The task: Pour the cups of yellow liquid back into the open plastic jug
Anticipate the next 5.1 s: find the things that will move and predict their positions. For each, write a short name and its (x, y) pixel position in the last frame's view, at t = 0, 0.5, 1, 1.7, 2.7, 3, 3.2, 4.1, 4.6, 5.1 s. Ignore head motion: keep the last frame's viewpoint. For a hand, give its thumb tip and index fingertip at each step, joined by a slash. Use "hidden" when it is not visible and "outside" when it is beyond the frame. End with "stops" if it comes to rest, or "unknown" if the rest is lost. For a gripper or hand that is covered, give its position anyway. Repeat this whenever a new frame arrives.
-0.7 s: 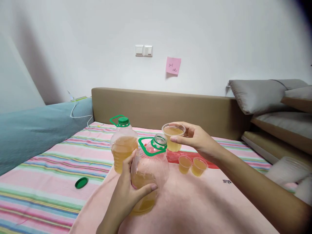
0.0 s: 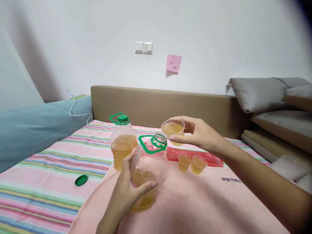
open plastic jug with green handle: (148, 172) (147, 172) (146, 172) (146, 172) (146, 172) (145, 172) (145, 172) (143, 173) (142, 173) (140, 174)
small clear plastic cup: (174, 132) (172, 130) (171, 129) (170, 129) (168, 127) (166, 127) (165, 126) (154, 125) (150, 130) hidden
left hand: (154, 178)/(135, 150) (153, 179)/(134, 152) (151, 179)/(132, 152) (150, 179)/(132, 152) (152, 177)/(132, 152) (151, 176)/(132, 152) (151, 177)/(132, 152) (147, 178)/(128, 156) (145, 176)/(127, 154) (143, 176)/(126, 155)
right hand: (169, 138)/(165, 126) (167, 140)/(164, 126) (167, 139)/(163, 125) (165, 138)/(163, 128) (169, 137)/(162, 124) (167, 135)/(161, 123) (168, 133)/(159, 119) (162, 122)/(147, 122) (151, 123)/(141, 126) (146, 124)/(137, 126)

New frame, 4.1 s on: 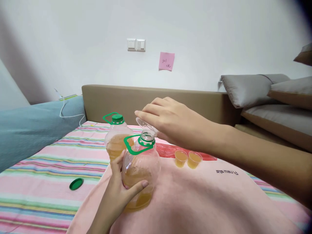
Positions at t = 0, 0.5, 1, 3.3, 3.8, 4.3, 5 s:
open plastic jug with green handle: (140, 172) (139, 172) (138, 173) (133, 171) stops
small clear plastic cup: (149, 124) (145, 128) hidden hidden (139, 120) (178, 125) (199, 142)
right hand: (157, 120)/(142, 121) (146, 122)/(136, 125) (141, 123)/(132, 125) (127, 124)/(116, 135) (140, 131)/(130, 109) (175, 135)/(175, 116) (206, 147)/(197, 137)

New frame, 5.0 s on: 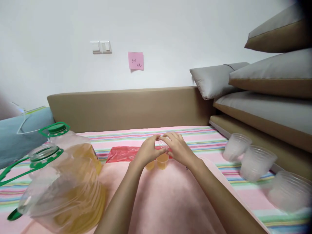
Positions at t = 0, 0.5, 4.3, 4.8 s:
left hand: (167, 148)/(163, 137) (161, 147)/(159, 136) unknown
right hand: (169, 148)/(158, 139) (170, 136)/(168, 130) (167, 137)/(170, 131) (168, 139)/(170, 130)

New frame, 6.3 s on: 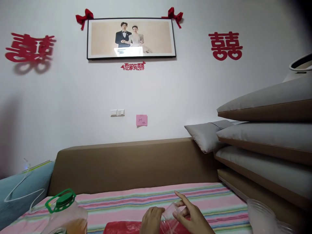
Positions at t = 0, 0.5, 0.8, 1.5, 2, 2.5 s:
left hand: outside/(166, 212) outside/(168, 212) (174, 233)/(169, 211) (177, 231)/(173, 210) (175, 232)/(171, 208) (173, 229)/(160, 190)
right hand: (176, 212)/(174, 193) (176, 212)/(173, 203) (178, 208)/(178, 186) (179, 209)/(176, 193) (178, 210)/(178, 188) (178, 209)/(181, 183)

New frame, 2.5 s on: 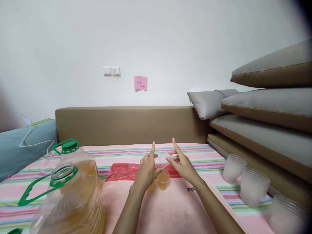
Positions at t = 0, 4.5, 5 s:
right hand: (168, 157)/(173, 140) (163, 187)/(172, 168) (161, 187)/(165, 172)

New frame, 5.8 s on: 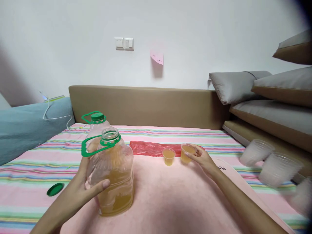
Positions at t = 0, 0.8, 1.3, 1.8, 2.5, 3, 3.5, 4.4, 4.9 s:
open plastic jug with green handle: (112, 175) (129, 173) (133, 173) (132, 173) (129, 173) (128, 173) (127, 173) stops
small clear plastic cup: (188, 154) (163, 135) (158, 135) (158, 134) (150, 131) (145, 128) (143, 125) (141, 123) (140, 123)
left hand: (109, 173)/(100, 147) (129, 171)/(115, 145) (137, 172)/(122, 145) (137, 172)/(122, 145) (132, 173)/(116, 145) (128, 174)/(112, 145) (127, 172)/(111, 145) (126, 173)/(111, 146) (125, 174)/(110, 146)
right hand: (186, 152)/(186, 145) (161, 131)/(156, 123) (154, 134)/(151, 125) (154, 136)/(151, 124) (142, 137)/(142, 125) (136, 137)/(136, 124) (134, 138)/(135, 125) (133, 136)/(132, 119) (133, 138)/(129, 117)

